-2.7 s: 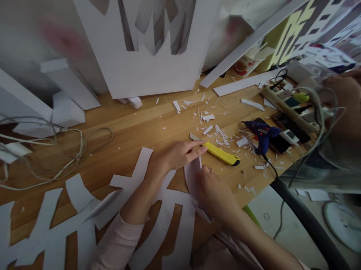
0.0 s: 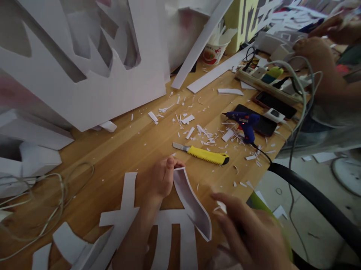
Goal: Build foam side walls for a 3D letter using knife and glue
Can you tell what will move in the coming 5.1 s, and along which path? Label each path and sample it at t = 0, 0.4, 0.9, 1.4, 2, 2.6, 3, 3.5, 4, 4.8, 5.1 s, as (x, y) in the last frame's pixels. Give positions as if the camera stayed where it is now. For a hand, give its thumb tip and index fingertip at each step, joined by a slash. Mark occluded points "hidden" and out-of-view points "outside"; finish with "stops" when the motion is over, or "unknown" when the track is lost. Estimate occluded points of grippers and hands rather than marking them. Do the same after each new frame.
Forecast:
white foam letter with side walls: (164, 219) (162, 213) (164, 212) (164, 212) (164, 213) (165, 213) (165, 212) (164, 212) (163, 212) (161, 214) (158, 214)

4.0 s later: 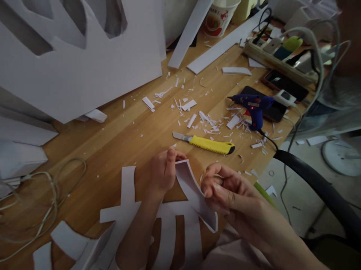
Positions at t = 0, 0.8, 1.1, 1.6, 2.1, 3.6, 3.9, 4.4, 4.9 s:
left hand: (172, 147)/(187, 161) (169, 144)/(186, 158) (173, 145)/(186, 157) (175, 144)/(179, 159) (168, 149)/(173, 159) (175, 150)/(174, 159) (176, 150)/(174, 159) (173, 150)/(173, 162) (176, 151)/(172, 163)
right hand: (212, 186)/(208, 179) (186, 178)/(187, 161) (188, 175)/(186, 153) (188, 177)/(180, 161) (187, 176)/(181, 161) (189, 176)/(185, 166) (191, 176)/(187, 168) stops

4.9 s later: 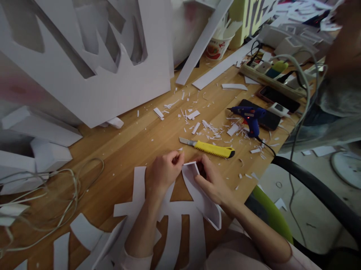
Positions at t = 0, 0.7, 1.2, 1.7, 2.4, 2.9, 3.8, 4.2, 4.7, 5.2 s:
white foam letter with side walls: (174, 209) (175, 210) (175, 209) (175, 209) (175, 209) (174, 208) (174, 208) (177, 207) (177, 208) (191, 205)

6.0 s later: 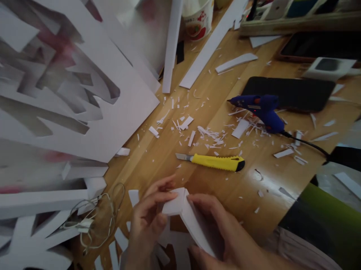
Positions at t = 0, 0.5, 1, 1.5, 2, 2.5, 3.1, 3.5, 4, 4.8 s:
white foam letter with side walls: (176, 239) (165, 253) (168, 257) (169, 258) (170, 248) (172, 233) (176, 230) outside hidden hidden
left hand: (165, 214)/(175, 197) outside/(169, 223) outside/(171, 233) outside/(172, 231) (163, 200)/(165, 181) (180, 187)/(176, 174) (182, 186)/(177, 175) (147, 211)/(142, 199) unknown

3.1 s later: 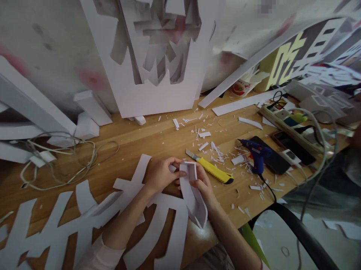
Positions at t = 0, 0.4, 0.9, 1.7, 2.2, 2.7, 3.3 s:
white foam letter with side walls: (163, 202) (167, 203) (226, 227) (253, 229) (235, 228) (220, 210) (213, 202)
left hand: (184, 173)/(183, 163) (190, 162)/(191, 153) (257, 188)/(266, 185) (257, 186)/(276, 195) (251, 194)/(290, 170) (267, 234)/(271, 183) (239, 202)/(255, 179)
right hand: (189, 183)/(188, 164) (202, 207)/(200, 151) (240, 173)/(208, 183) (281, 194)/(231, 203) (271, 174)/(188, 186) (227, 160)/(189, 169) (220, 155)/(196, 170)

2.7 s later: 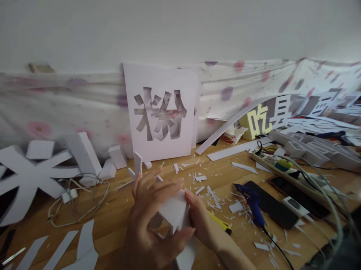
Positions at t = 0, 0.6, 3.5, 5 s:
white foam letter with side walls: (172, 214) (175, 216) (140, 171) (146, 164)
left hand: (187, 221)/(181, 189) (188, 215)/(182, 191) (160, 195)/(158, 189) (163, 199)/(160, 188)
right hand: (184, 188)/(165, 195) (185, 186)/(174, 200) (164, 178)/(160, 190) (169, 183)/(162, 193)

